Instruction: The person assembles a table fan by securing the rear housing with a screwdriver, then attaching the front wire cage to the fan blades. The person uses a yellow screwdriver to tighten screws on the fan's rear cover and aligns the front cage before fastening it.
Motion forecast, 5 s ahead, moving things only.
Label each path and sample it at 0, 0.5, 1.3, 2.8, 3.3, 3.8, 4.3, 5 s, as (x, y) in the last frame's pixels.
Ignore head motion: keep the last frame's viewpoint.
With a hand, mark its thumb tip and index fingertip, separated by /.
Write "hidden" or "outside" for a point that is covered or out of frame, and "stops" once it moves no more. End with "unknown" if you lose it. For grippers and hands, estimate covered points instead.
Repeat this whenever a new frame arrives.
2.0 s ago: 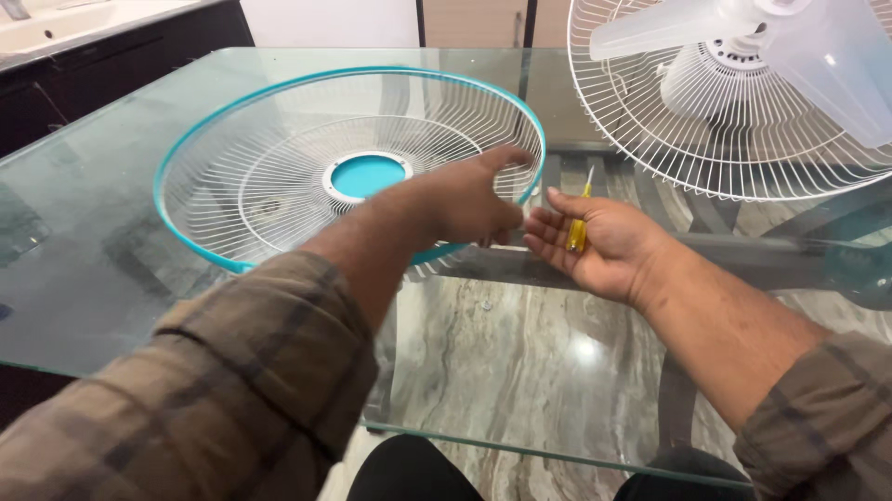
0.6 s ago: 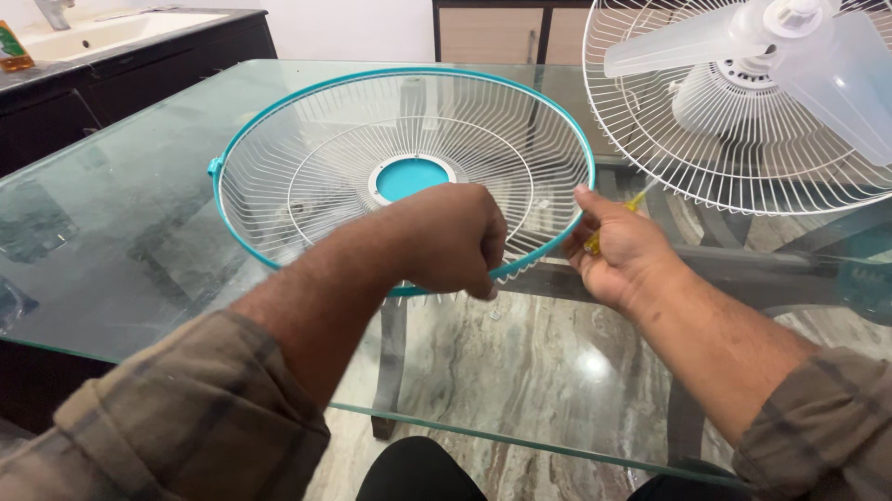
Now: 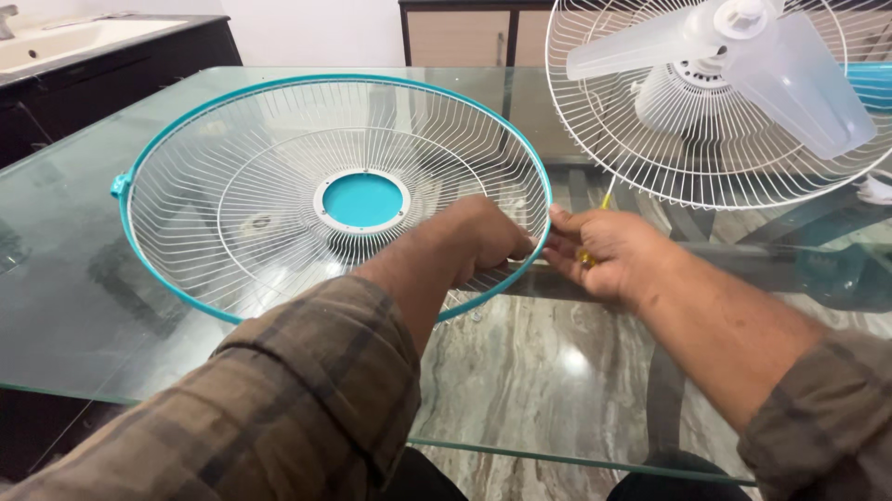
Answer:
white wire fan cage with teal rim: (343, 198) (351, 198) (370, 193) (361, 206) (358, 209) (354, 201) (378, 198) (369, 199)
yellow screwdriver: (598, 225) (589, 234) (602, 221) (609, 223) (606, 225) (602, 223) (612, 205) (607, 210)
left hand: (536, 241)/(523, 255) (547, 231)/(531, 251) (540, 252)/(515, 262) (557, 230)/(544, 250) (551, 233)/(539, 254) (550, 244)/(533, 260) (523, 275)/(507, 292) (557, 236)/(546, 249)
right hand: (556, 211)/(551, 218) (558, 215)/(547, 226) (562, 202)/(558, 211) (567, 194)/(562, 205) (564, 201)/(562, 213) (560, 209)/(563, 218) (572, 187)/(580, 204) (570, 196)/(578, 209)

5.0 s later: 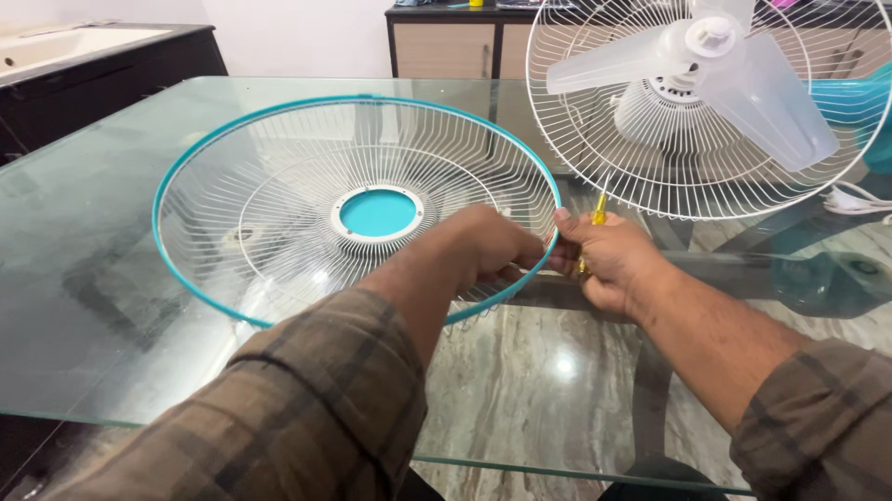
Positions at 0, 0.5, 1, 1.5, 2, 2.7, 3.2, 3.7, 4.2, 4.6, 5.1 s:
white wire fan cage with teal rim: (362, 213) (364, 213) (365, 215) (366, 212) (371, 214) (365, 204) (380, 208) (373, 211) (375, 213) (368, 217) (366, 216)
left hand: (546, 251)/(536, 263) (550, 251)/(539, 269) (548, 252)/(539, 268) (560, 240)/(543, 267) (536, 264)/(522, 287) (483, 256)/(495, 250) (534, 259)/(523, 273) (552, 261)/(523, 289) (486, 305)/(476, 315) (549, 231)/(547, 241) (556, 250)/(540, 268)
right hand: (559, 211)/(567, 225) (562, 218)/(575, 225) (570, 223)/(573, 229) (570, 223)/(574, 231) (572, 216)/(569, 223) (557, 222)/(559, 229) (570, 214)/(574, 220) (570, 213)/(570, 224) (578, 207)/(577, 218) (583, 209)/(574, 227) (570, 223)/(572, 230)

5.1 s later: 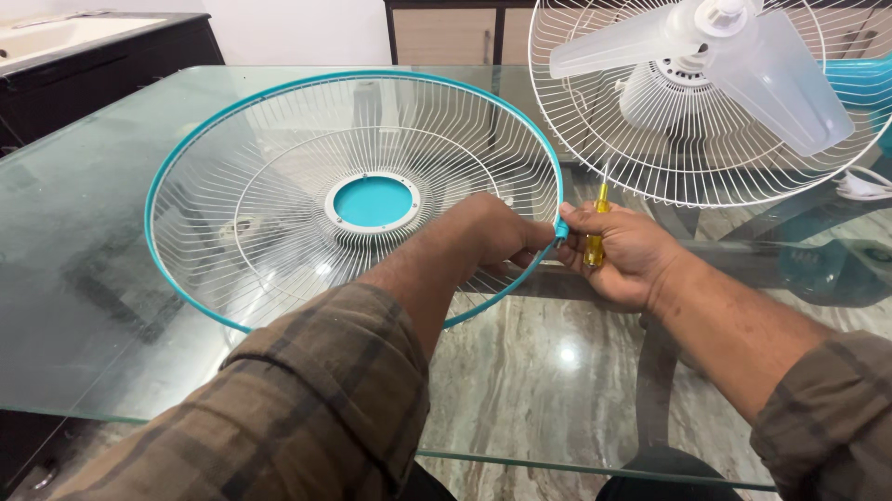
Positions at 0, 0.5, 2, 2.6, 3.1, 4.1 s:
white wire fan cage with teal rim: (358, 202) (357, 202) (366, 193) (389, 194) (366, 191) (385, 189)
left hand: (552, 233)/(537, 252) (550, 241)/(530, 262) (542, 244)/(522, 260) (485, 280)/(467, 299) (551, 243)/(537, 257) (538, 259)/(520, 274)
right hand: (567, 206)/(569, 214) (565, 205)/(570, 214) (564, 203)/(564, 213) (594, 180)/(590, 193) (574, 203)/(577, 205) (581, 192)/(580, 196)

